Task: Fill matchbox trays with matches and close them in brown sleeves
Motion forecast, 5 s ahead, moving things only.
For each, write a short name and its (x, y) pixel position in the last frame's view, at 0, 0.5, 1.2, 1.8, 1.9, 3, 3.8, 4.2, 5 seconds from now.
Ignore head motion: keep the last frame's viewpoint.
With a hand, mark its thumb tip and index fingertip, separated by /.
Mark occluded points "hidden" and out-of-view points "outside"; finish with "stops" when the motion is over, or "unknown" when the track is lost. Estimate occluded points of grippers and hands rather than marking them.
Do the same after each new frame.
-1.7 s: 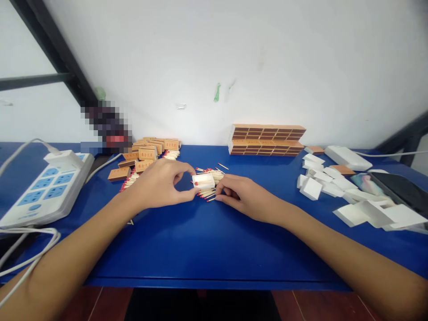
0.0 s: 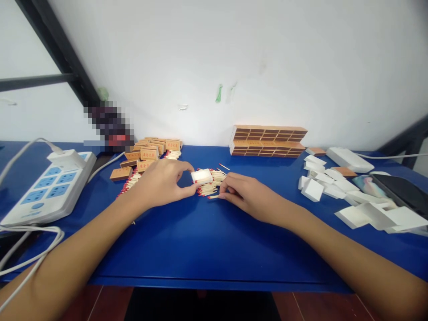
white matchbox tray: (202, 177) (208, 183) (201, 173) (203, 173) (203, 173) (204, 176) (211, 187) (208, 180) (213, 191)
red-tipped match: (214, 197) (210, 183) hidden hidden hidden hidden hidden hidden hidden
red-tipped match: hidden hidden (211, 197) hidden hidden (212, 204) (217, 183) (211, 181) (213, 190)
left hand: (197, 183)/(193, 174) (201, 189)/(200, 180) (195, 179)/(192, 172) (195, 181)/(193, 173) (195, 181)/(193, 173) (197, 183)/(193, 174) (202, 192)/(201, 183) (201, 186)/(200, 177) (206, 197)/(208, 189)
right hand: (222, 192)/(225, 196) (220, 183)/(220, 184) (219, 195)/(222, 198) (216, 196)/(212, 196) (215, 197)/(212, 197) (220, 201)/(223, 201) (224, 183)/(226, 186) (223, 182)/(222, 181) (219, 191)/(220, 196)

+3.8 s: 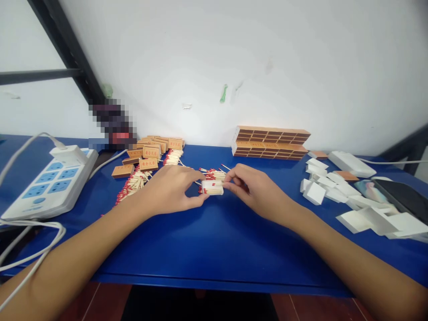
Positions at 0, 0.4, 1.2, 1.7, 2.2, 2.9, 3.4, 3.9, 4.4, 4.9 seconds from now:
white matchbox tray: (213, 187) (211, 180) (215, 191) (215, 194) (203, 169) (205, 174) stops
red-tipped match: (219, 184) (213, 181) (215, 190) (215, 196) hidden hidden hidden hidden hidden hidden
red-tipped match: hidden hidden hidden hidden (208, 194) (206, 203) (219, 183) hidden hidden hidden
left hand: (204, 192)/(203, 183) (203, 186)/(202, 177) (208, 197)/(210, 189) (209, 199)/(207, 195) (197, 177)/(194, 170) (197, 180)/(195, 173) (201, 184)/(198, 175) (202, 180)/(198, 173) stops
right hand: (226, 183)/(228, 187) (226, 183)/(224, 182) (221, 191)/(222, 196) (219, 196)/(223, 199) (220, 196)/(216, 196) (217, 200)/(216, 204) (224, 187)/(225, 190) (229, 180)/(229, 182) (227, 183)/(228, 184) (232, 181)/(232, 183)

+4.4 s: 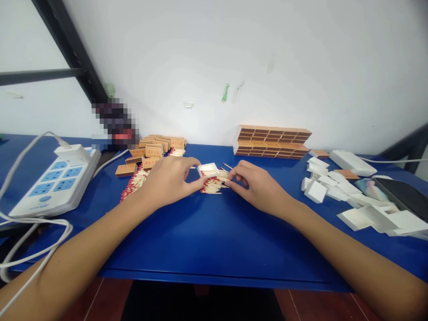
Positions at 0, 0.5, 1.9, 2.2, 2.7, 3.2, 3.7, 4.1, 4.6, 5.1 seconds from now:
white matchbox tray: (208, 170) (208, 172) (220, 188) (221, 189) (224, 189) (214, 167) (215, 169) (214, 170) (214, 170) (214, 176)
red-tipped match: hidden (227, 177) (219, 186) (220, 186) (222, 187) hidden hidden hidden hidden hidden
left hand: (203, 178)/(198, 171) (203, 179)/(198, 173) (214, 194)/(212, 187) (214, 195)/(214, 184) (216, 195)/(218, 185) (212, 176)/(204, 169) (209, 177)/(205, 169) (210, 178)/(204, 170) (209, 177)/(204, 169) (208, 182)/(205, 174)
right hand: (229, 182)/(230, 183) (234, 180)/(235, 182) (228, 188)/(228, 190) (230, 186)/(228, 188) (229, 184)/(230, 188) (244, 182)/(254, 189) (230, 187)/(235, 190) (240, 185)/(245, 190) (238, 187)/(247, 191) (245, 182)/(250, 189)

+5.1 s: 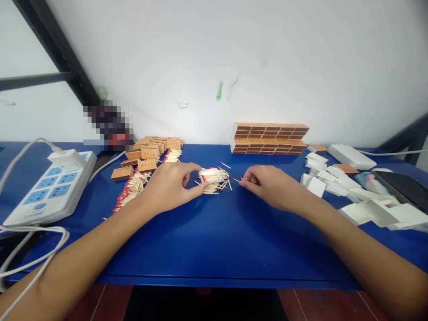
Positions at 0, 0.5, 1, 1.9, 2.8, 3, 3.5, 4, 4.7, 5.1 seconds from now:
white matchbox tray: (211, 176) (211, 177) (218, 187) (208, 168) (208, 173) (212, 180) (209, 169) (207, 165) (206, 174) (219, 189)
red-tipped match: (238, 181) (244, 183) (222, 184) hidden hidden hidden hidden hidden hidden hidden
red-tipped match: hidden hidden hidden hidden (235, 187) (235, 187) (235, 187) (210, 201) (218, 187) (219, 186)
left hand: (205, 183)/(202, 174) (206, 183)/(202, 175) (211, 194)/(211, 183) (204, 177)/(198, 169) (204, 180)/(200, 172) (206, 186)/(205, 176) (205, 178)/(200, 170) (202, 173)/(197, 165) (203, 181)/(198, 173) (214, 198)/(215, 184)
right hand: (243, 181)/(248, 187) (247, 181)/(252, 188) (230, 182)/(232, 185) (225, 181)/(236, 187) (233, 180)/(233, 185) (231, 178)/(231, 180) (232, 180)/(241, 180) (218, 198)/(222, 201) (226, 187)/(227, 191) (226, 184)/(227, 186)

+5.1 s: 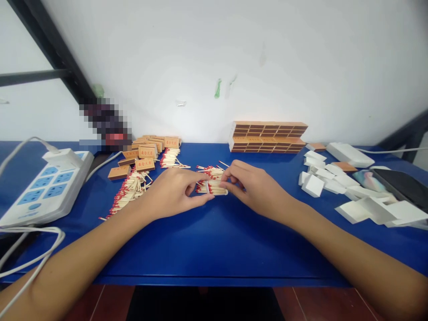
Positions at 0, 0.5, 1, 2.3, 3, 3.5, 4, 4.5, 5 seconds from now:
white matchbox tray: (217, 187) (201, 159) (202, 161) (216, 183) (204, 162) (203, 163) (202, 165) (216, 186) (203, 162)
red-tipped match: hidden hidden (204, 196) (215, 181) hidden hidden hidden hidden hidden
red-tipped match: hidden hidden hidden hidden (209, 193) (204, 195) (205, 195) (215, 182) hidden
left hand: (212, 196)/(213, 182) (199, 167)/(192, 158) (198, 169)/(193, 160) (210, 191)/(211, 179) (199, 171)/(194, 163) (200, 172)/(195, 163) (199, 172)/(194, 166) (210, 193)/(210, 183) (201, 169)/(194, 163)
right hand: (224, 182)/(225, 184) (215, 193)/(211, 194) (212, 194)/(213, 198) (222, 182)/(222, 182) (217, 194)/(219, 196) (212, 193)/(213, 194) (215, 193)/(216, 195) (222, 180)/(222, 182) (217, 188)/(215, 189)

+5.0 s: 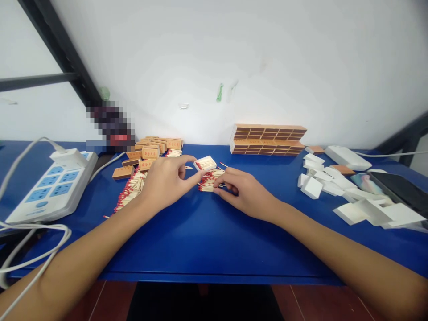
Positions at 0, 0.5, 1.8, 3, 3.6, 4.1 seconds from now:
white matchbox tray: (205, 164) (206, 165) (204, 159) (216, 181) (219, 187) (219, 184)
red-tipped match: hidden hidden (206, 190) (216, 181) stops
left hand: (203, 171)/(197, 165) (204, 172)/(197, 166) (201, 167)/(196, 159) (212, 189)/(210, 176) (215, 196)/(216, 186) (216, 193)/(216, 182)
right hand: (218, 189)/(217, 191) (214, 195)/(214, 198) (215, 193)/(211, 193) (223, 183)/(223, 184) (222, 184)/(225, 188) (221, 182)/(221, 185)

